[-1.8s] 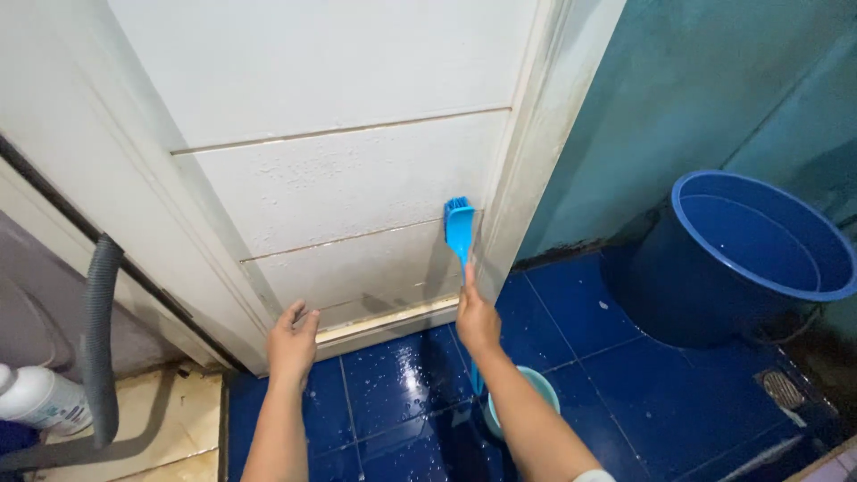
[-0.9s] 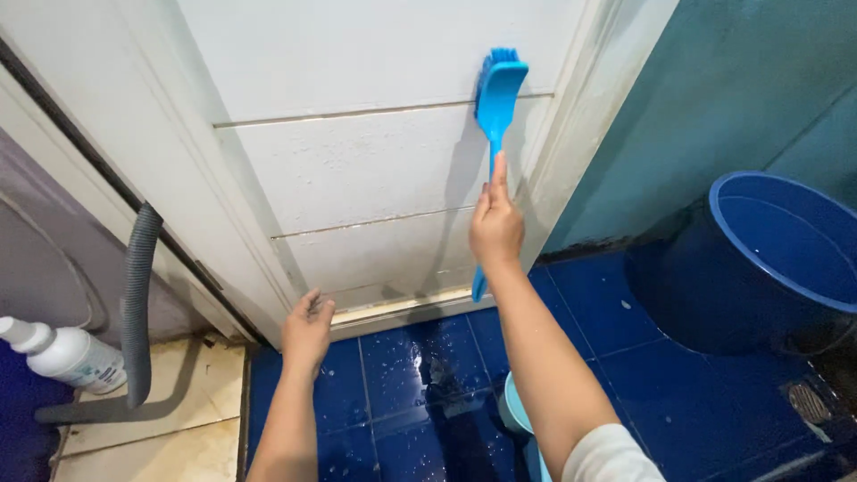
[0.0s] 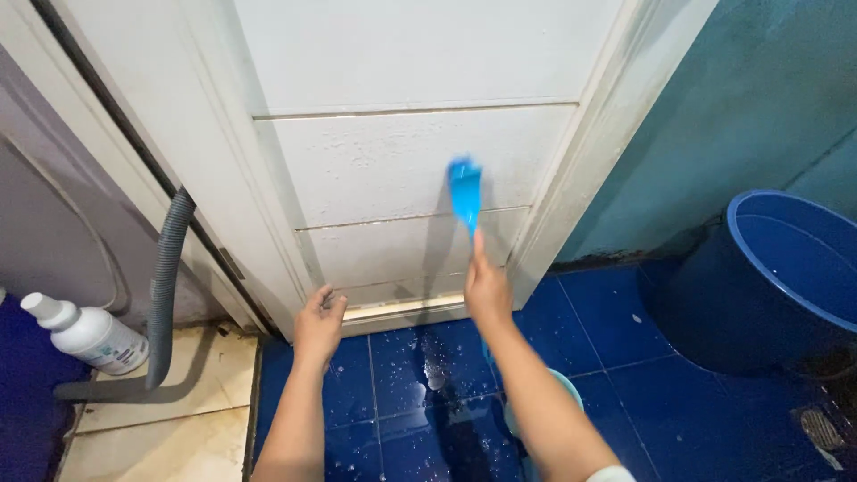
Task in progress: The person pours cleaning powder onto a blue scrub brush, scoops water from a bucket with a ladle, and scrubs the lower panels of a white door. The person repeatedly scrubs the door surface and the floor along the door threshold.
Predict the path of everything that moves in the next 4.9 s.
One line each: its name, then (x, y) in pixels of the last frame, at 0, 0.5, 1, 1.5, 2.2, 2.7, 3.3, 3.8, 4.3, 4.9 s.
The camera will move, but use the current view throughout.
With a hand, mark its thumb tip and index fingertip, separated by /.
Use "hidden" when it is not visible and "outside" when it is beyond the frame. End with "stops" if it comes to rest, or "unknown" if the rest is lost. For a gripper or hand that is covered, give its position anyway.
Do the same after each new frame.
blue long-handled scrub brush: (471, 225) (442, 253) (412, 262) (359, 271) (349, 269) (496, 262) (467, 269) (406, 288) (427, 281) (470, 266)
left hand: (345, 299)/(332, 288) (341, 297)/(328, 286) (330, 297)/(316, 286) (315, 303)/(292, 290) (319, 299)/(296, 287) (319, 306)/(298, 292) (328, 307)/(309, 295) (328, 307)/(310, 296) (356, 305)/(339, 291) (370, 304)/(355, 288)
right hand: (474, 262)/(475, 230) (444, 290)/(444, 258) (418, 297)/(412, 266) (375, 302)/(363, 271) (370, 304)/(356, 275) (481, 290)/(497, 266) (463, 298)/(467, 275) (415, 321)/(415, 300) (432, 314)/(432, 294) (472, 299)/(473, 274)

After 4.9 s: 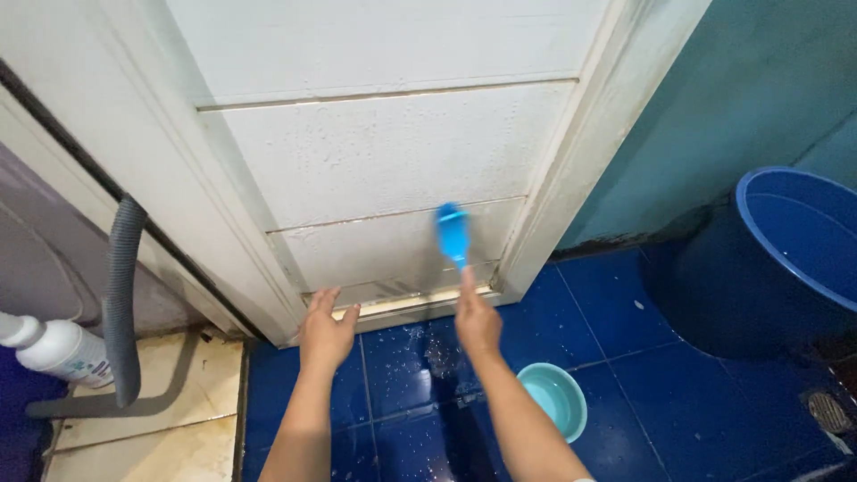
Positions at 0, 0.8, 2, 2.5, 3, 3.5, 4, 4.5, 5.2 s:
blue long-handled scrub brush: (461, 262) (444, 264) (463, 290) (448, 288) (445, 296) (456, 301) (448, 309) (428, 314) (434, 314)
left hand: (354, 308)/(338, 290) (314, 314)/(297, 300) (329, 316)/(312, 299) (324, 314)/(310, 297) (315, 317)/(299, 301) (320, 315)/(305, 298) (331, 312)/(316, 296) (320, 317)/(304, 301) (286, 327)/(271, 315)
right hand: (463, 297)/(464, 270) (438, 297)/(443, 274) (460, 295)/(461, 292) (440, 294)/(444, 287) (437, 304)/(441, 297) (450, 307)/(449, 301) (441, 312)/(435, 312) (418, 319)/(419, 317) (433, 316)/(428, 312)

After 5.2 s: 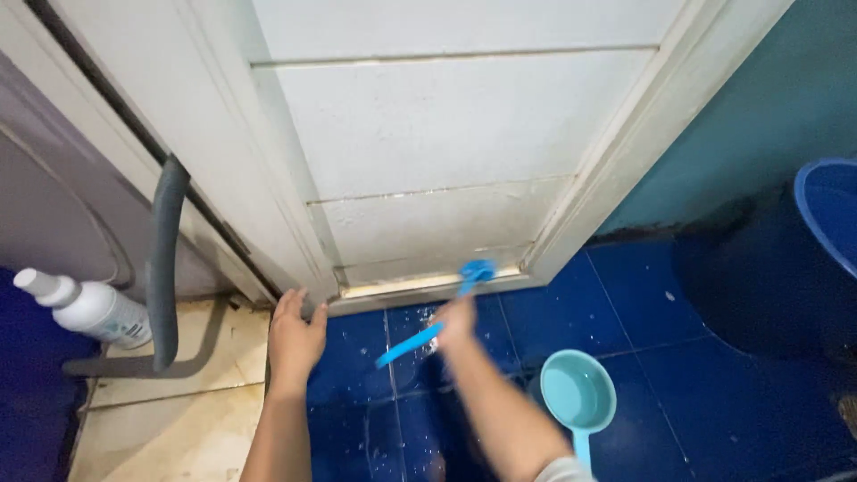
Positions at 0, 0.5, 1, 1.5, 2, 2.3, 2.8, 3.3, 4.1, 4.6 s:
blue long-handled scrub brush: (463, 291) (483, 284) (435, 285) (426, 284) (483, 278) (406, 301) (400, 297) (360, 302) (358, 264) (358, 277)
left hand: (324, 297)/(307, 284) (324, 295)/(308, 283) (328, 297)/(312, 284) (316, 302)/(300, 288) (317, 302)/(301, 289) (325, 294)/(308, 283) (283, 310)/(266, 300) (281, 317)/(262, 307) (288, 309)/(272, 300) (287, 313)/(270, 303)
right hand: (462, 293)/(457, 289) (476, 291)/(466, 287) (422, 294)/(436, 290) (430, 282)/(419, 278) (475, 279)/(490, 274) (399, 308)/(417, 294) (398, 306)/(413, 292) (348, 315)/(363, 299) (371, 287)/(365, 261) (367, 304)/(365, 284)

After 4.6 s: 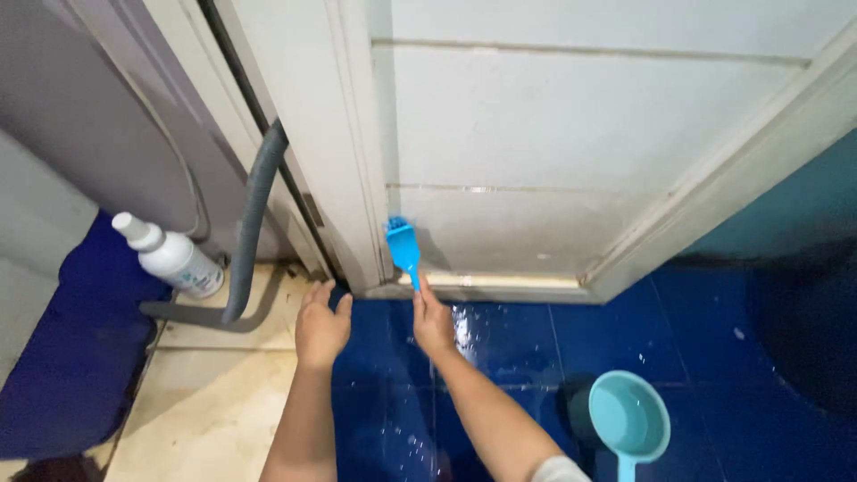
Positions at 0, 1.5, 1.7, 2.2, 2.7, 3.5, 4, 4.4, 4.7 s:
blue long-handled scrub brush: (414, 274) (412, 258) (413, 268) (418, 290) (455, 294) (498, 260) (453, 293) (496, 294) (534, 279)
left hand: (347, 299)/(331, 288) (365, 298)/(353, 285) (363, 293)/(351, 282) (367, 287)/(356, 276) (384, 281)/(371, 269) (393, 278)/(381, 266) (403, 276)/(390, 264) (403, 277)/(389, 266) (415, 277)/(403, 262)
right hand: (420, 302)/(419, 282) (412, 284)/(418, 263) (415, 289)/(421, 269) (421, 308)/(424, 288) (459, 302)/(459, 291) (495, 273)/(506, 287) (454, 301)/(469, 317) (490, 311)/(493, 315) (529, 292)/(523, 295)

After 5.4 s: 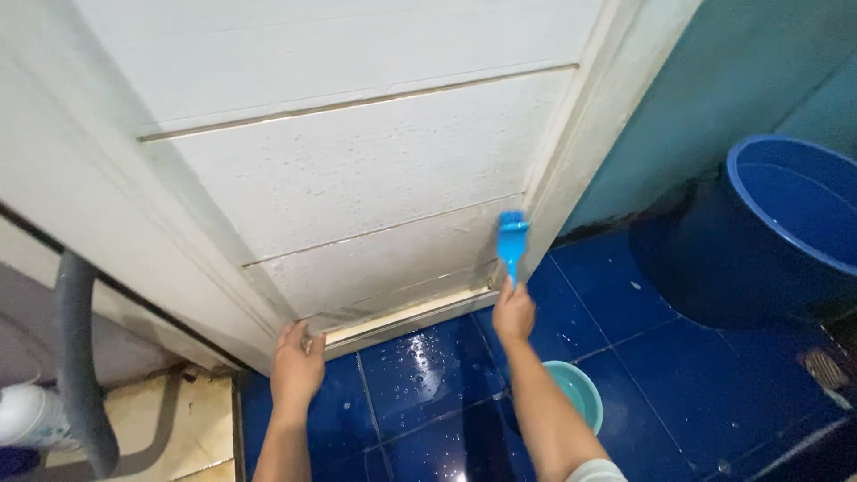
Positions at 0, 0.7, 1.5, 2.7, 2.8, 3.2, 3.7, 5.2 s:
blue long-handled scrub brush: (513, 269) (481, 306) (483, 289) (500, 322) (512, 307) (533, 263) (539, 218) (571, 238)
left hand: (320, 334)/(308, 321) (385, 351)/(371, 335) (474, 362)/(458, 338) (478, 393)/(448, 358) (477, 391)/(444, 360) (440, 334)/(406, 302) (358, 323)/(326, 306) (367, 317)/(345, 303)
right hand: (507, 281)/(507, 296) (480, 312)/(471, 335) (474, 290)/(466, 304) (502, 341)/(507, 321) (514, 333)/(524, 307) (534, 282)/(544, 255) (537, 236)/(550, 212) (567, 249)/(565, 259)

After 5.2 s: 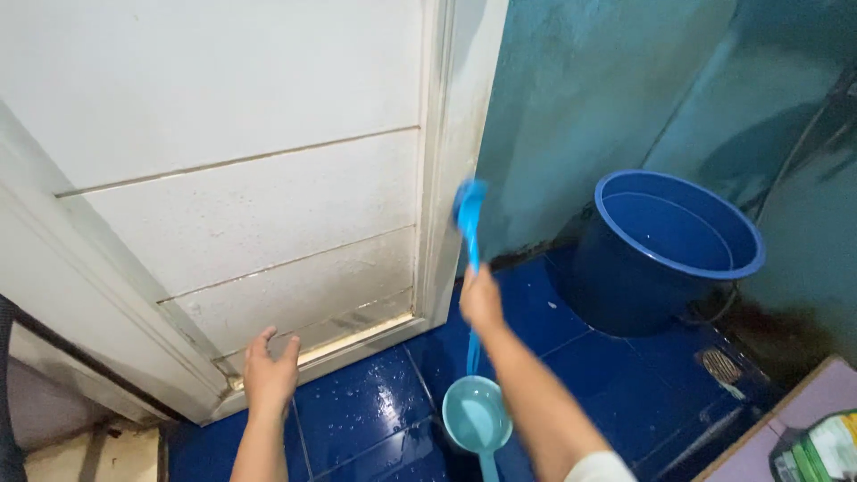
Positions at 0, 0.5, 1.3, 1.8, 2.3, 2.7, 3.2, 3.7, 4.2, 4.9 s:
blue long-handled scrub brush: (474, 260) (477, 258) (477, 191) (472, 229) (450, 278) (453, 251) (449, 260) (422, 310) (425, 319) (430, 298)
left hand: (294, 342)/(275, 332) (301, 341)/(283, 330) (300, 345)/(283, 333) (300, 345)/(284, 333) (326, 345)/(311, 334) (338, 357)/(324, 345) (356, 358)/(344, 343) (356, 357)/(345, 344) (354, 366)/(342, 353) (346, 357)/(336, 347)
right hand: (471, 268)/(472, 278) (473, 264)/(478, 276) (475, 209)/(484, 213) (467, 237)/(481, 245) (445, 284)/(448, 291) (444, 264)/(446, 271) (440, 271)/(438, 281) (415, 314)/(407, 327) (413, 325)/(404, 331) (422, 302)/(413, 316)

